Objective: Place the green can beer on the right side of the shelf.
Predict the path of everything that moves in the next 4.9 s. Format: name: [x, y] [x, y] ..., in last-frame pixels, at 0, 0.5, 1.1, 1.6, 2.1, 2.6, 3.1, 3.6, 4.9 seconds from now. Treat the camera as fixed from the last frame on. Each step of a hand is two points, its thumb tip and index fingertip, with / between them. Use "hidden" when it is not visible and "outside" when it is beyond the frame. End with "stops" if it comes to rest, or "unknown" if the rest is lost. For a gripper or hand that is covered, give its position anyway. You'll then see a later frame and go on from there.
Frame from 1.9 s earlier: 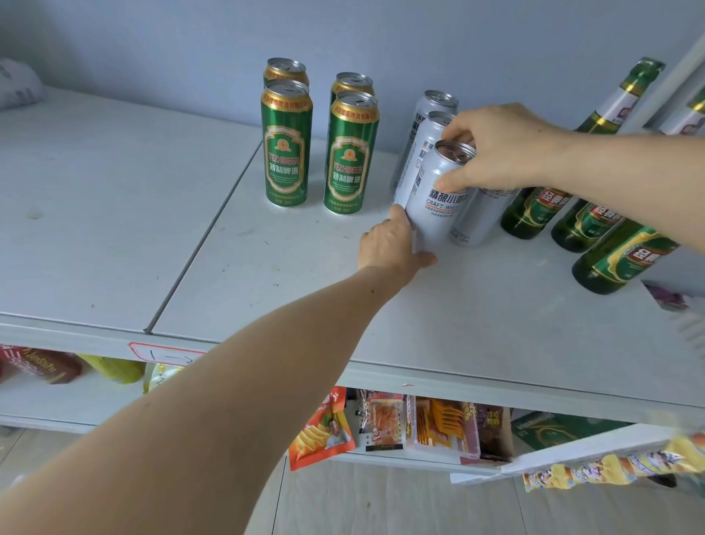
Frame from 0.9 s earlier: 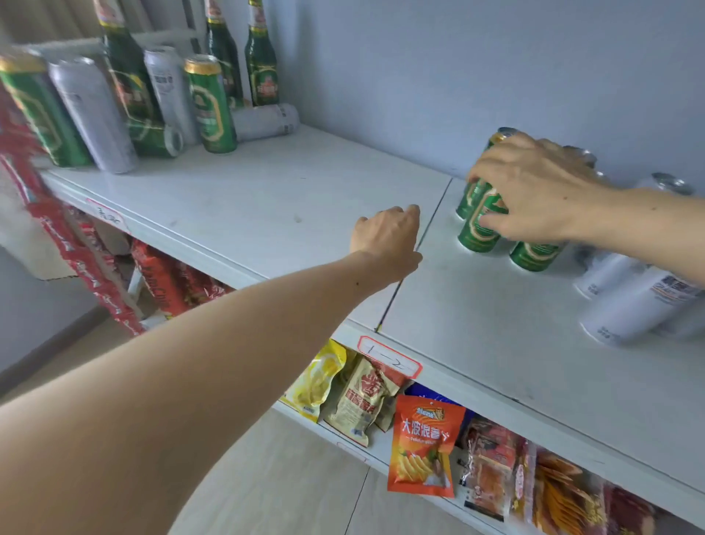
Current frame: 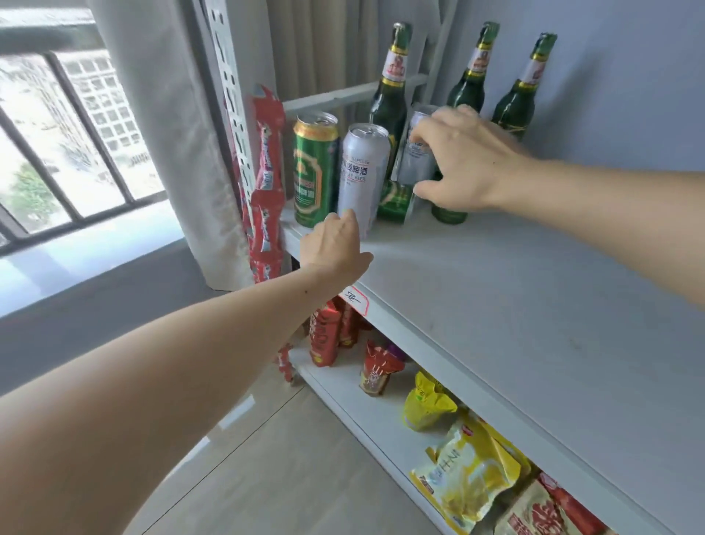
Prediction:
white beer can: [361, 180] [360, 182] [435, 194] [688, 304] outside hidden outside outside outside
left hand: [369, 249]/[349, 226] [360, 236]/[334, 219] [432, 261]/[402, 224] [638, 386]/[602, 318] outside unknown
right hand: [415, 183]/[415, 135] [341, 165]/[370, 136] [431, 172]/[441, 136] outside outside unknown

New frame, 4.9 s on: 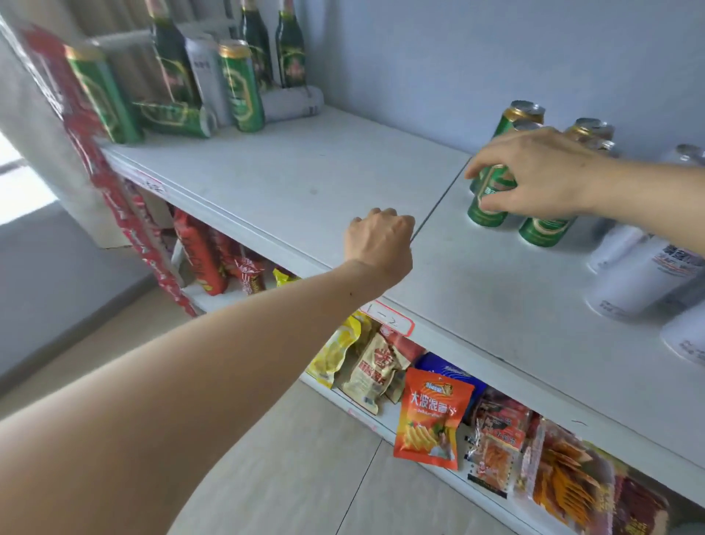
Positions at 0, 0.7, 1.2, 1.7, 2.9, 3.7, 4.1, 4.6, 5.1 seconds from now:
green beer can: [241, 87] [241, 87] [241, 87] [243, 81] [479, 138] [572, 220] [574, 221] [567, 223] [554, 232]
left hand: [403, 236]/[406, 227] [212, 160]/[212, 153] [235, 126]/[218, 112] [251, 118]/[233, 102] [459, 198]/[444, 171] [551, 278]/[521, 238] [553, 280]/[524, 238] [531, 271]/[513, 234] [399, 202]/[395, 182]
right hand: [483, 200]/[466, 178] [263, 123]/[256, 101] [229, 85]/[234, 42] [221, 67]/[238, 49] [462, 103]/[497, 69] [569, 205]/[584, 171] [567, 210]/[585, 169] [567, 202]/[585, 146] [434, 147]/[433, 116]

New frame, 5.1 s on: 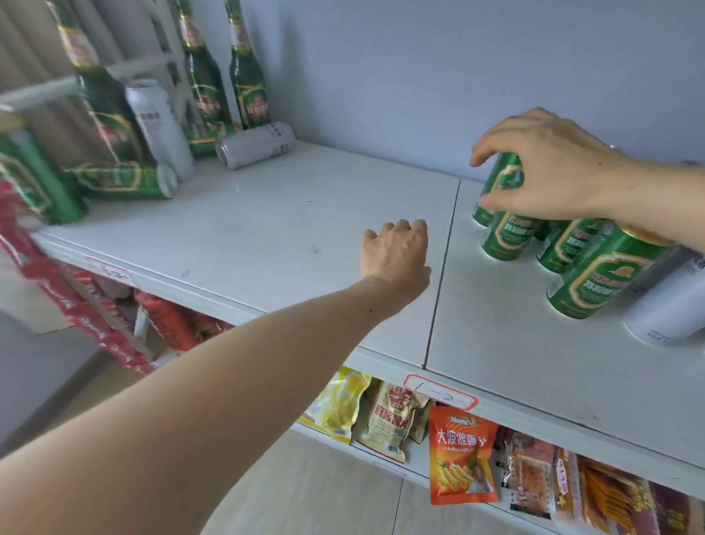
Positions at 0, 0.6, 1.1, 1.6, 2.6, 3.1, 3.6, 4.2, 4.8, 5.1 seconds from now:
green beer can: [33, 171] [33, 171] [33, 171] [25, 163] [189, 165] [431, 209] [533, 241] [540, 240] [531, 247] [531, 247]
left hand: [426, 257]/[416, 234] [133, 235]/[123, 217] [56, 220]/[18, 200] [65, 209]/[34, 204] [212, 226]/[187, 207] [432, 274]/[394, 245] [529, 294]/[485, 266] [539, 287]/[491, 261] [490, 279]/[464, 251] [377, 243]/[359, 220]
right hand: [476, 204]/[467, 169] [154, 177]/[143, 147] outside outside [145, 133]/[180, 116] [412, 175]/[438, 137] [526, 225]/[530, 193] [538, 226]/[538, 183] [514, 215]/[509, 175] [419, 185]/[413, 155]

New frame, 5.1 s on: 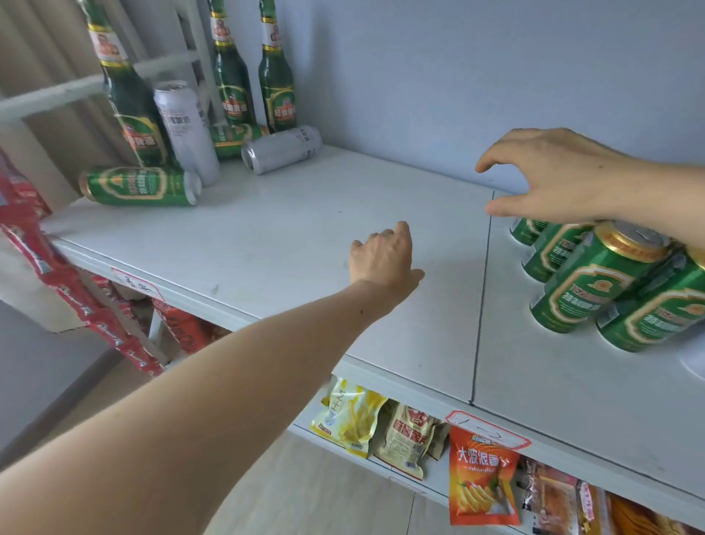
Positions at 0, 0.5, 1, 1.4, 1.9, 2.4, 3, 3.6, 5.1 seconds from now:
green beer can: [140, 186] [140, 186] [140, 186] [146, 186] [166, 171] [210, 168] [222, 170] [257, 168] outside
left hand: [418, 263]/[399, 238] [208, 225]/[190, 202] [131, 211]/[97, 159] [130, 202]/[104, 168] [144, 174]/[121, 125] [200, 173]/[200, 117] [231, 223]/[228, 192] [274, 232]/[263, 197] [670, 429]/[649, 372]
right hand: [479, 209]/[470, 174] [252, 186]/[248, 158] [170, 195]/[173, 164] [170, 204]/[181, 178] [192, 211]/[205, 173] [218, 225]/[242, 184] [214, 182]/[233, 129] [247, 159]/[271, 138] outside

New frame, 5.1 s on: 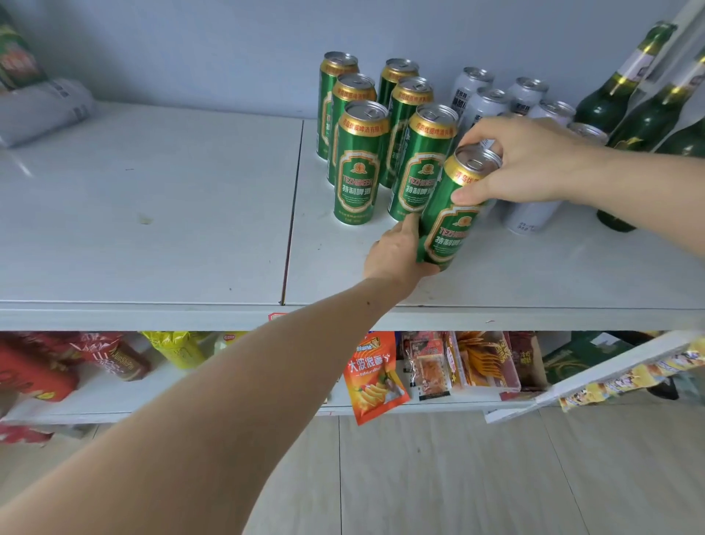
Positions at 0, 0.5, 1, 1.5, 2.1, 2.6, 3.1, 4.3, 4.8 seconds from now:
white beer can: outside outside outside outside outside outside outside [511, 189] [549, 197]
left hand: [435, 268]/[417, 232] [429, 262]/[406, 222] [324, 230]/[312, 197] [74, 210]/[74, 189] outside outside outside [506, 285]/[449, 238] [543, 261]/[499, 236]
right hand: [449, 195]/[456, 150] [446, 205]/[452, 131] [344, 170]/[342, 110] [92, 152]/[84, 104] outside outside outside [519, 168]/[519, 103] [560, 189]/[554, 154]

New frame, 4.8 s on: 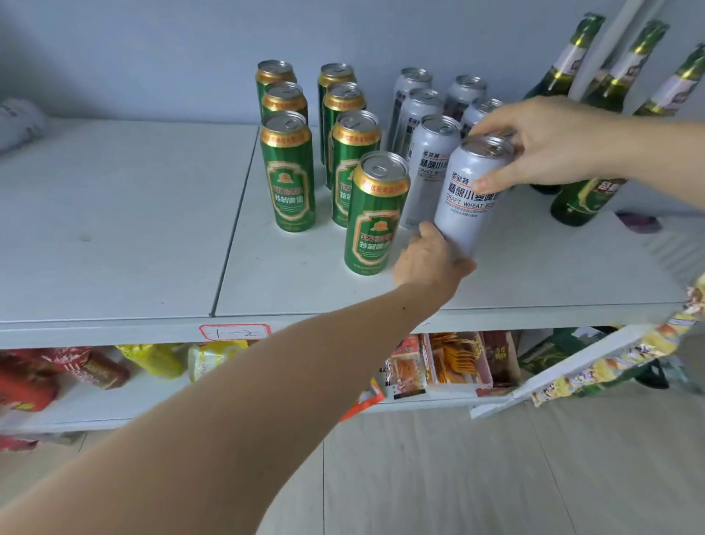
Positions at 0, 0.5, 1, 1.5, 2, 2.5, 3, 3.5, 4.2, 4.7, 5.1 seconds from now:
white beer can: [470, 199] [449, 196] [449, 200] [447, 216] [447, 216] hidden hidden hidden hidden hidden hidden
white beer can: [19, 124] [19, 124] [19, 124] [19, 124] [19, 124] [19, 124] [19, 124] [10, 131] [23, 132] [15, 121] outside
left hand: [473, 262]/[432, 238] [452, 251]/[416, 237] [445, 253]/[418, 242] [441, 281]/[410, 267] [206, 293]/[186, 282] outside outside outside outside outside outside
right hand: [466, 193]/[467, 156] [459, 199]/[444, 152] [461, 203]/[448, 156] [449, 161]/[435, 108] [155, 172]/[141, 131] outside outside [18, 145]/[24, 112] [4, 114]/[17, 113] outside/[9, 79] outside

